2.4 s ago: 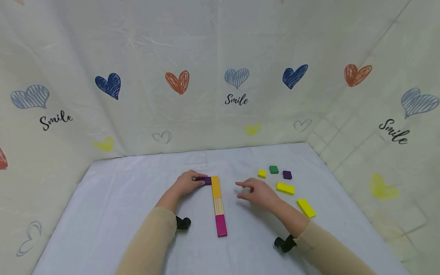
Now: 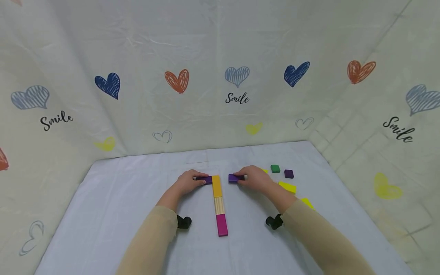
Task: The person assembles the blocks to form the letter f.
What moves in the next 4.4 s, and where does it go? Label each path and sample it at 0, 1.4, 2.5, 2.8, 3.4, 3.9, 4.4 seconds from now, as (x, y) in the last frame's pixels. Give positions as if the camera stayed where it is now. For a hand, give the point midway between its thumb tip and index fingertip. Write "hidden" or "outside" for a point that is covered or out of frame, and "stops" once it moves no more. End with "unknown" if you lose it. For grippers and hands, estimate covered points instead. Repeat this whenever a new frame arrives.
long purple block: (236, 179) (227, 178) stops
right hand: (242, 180) (232, 179) (245, 177) (264, 180) (285, 185) stops

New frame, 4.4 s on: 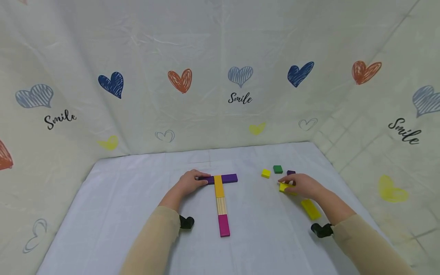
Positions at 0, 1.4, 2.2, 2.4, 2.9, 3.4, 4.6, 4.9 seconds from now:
long yellow block: (287, 189) (259, 171) (224, 164) (221, 164) (217, 166) stops
right hand: (288, 188) (263, 165) (229, 158) (225, 159) (222, 162) (221, 165) (225, 163) (235, 165)

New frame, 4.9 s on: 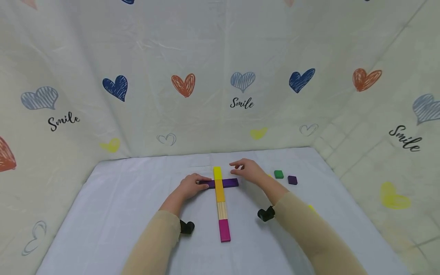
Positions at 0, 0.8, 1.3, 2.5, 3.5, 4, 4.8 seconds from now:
long yellow block: (313, 209) (313, 209) (313, 209) (312, 215) (280, 191) (253, 174) (225, 157)
right hand: (236, 169) (282, 186) (307, 203) (313, 210) (284, 185) (260, 168) (232, 152)

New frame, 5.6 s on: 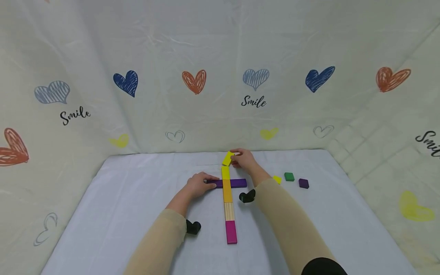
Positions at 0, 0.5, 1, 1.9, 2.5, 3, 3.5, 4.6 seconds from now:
small yellow square block: (277, 180) (277, 180) (277, 180) (277, 180) (277, 180) (277, 180) (277, 180) (266, 168)
right hand: (236, 154) (234, 157) (234, 158) (238, 156) (258, 161) (282, 172) (283, 181) (272, 169)

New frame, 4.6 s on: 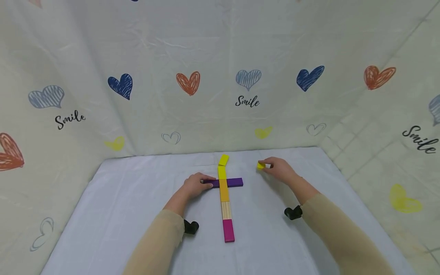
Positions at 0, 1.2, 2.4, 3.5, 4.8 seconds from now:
small yellow square block: (261, 166) (234, 155) stops
right hand: (267, 166) (240, 155) (239, 153) (237, 154) (250, 156)

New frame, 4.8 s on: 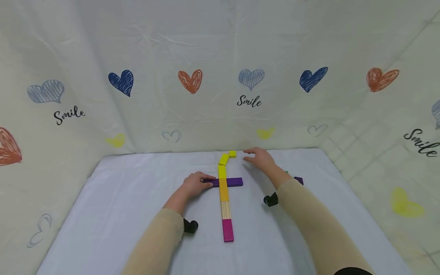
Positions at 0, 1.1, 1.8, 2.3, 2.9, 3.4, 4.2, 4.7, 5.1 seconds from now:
small green square block: hidden (284, 174) (284, 175) (273, 166) (257, 162) (245, 156) (240, 154) stops
right hand: (250, 156) (290, 174) (291, 175) (280, 167) (264, 162) (252, 157) (247, 155) stops

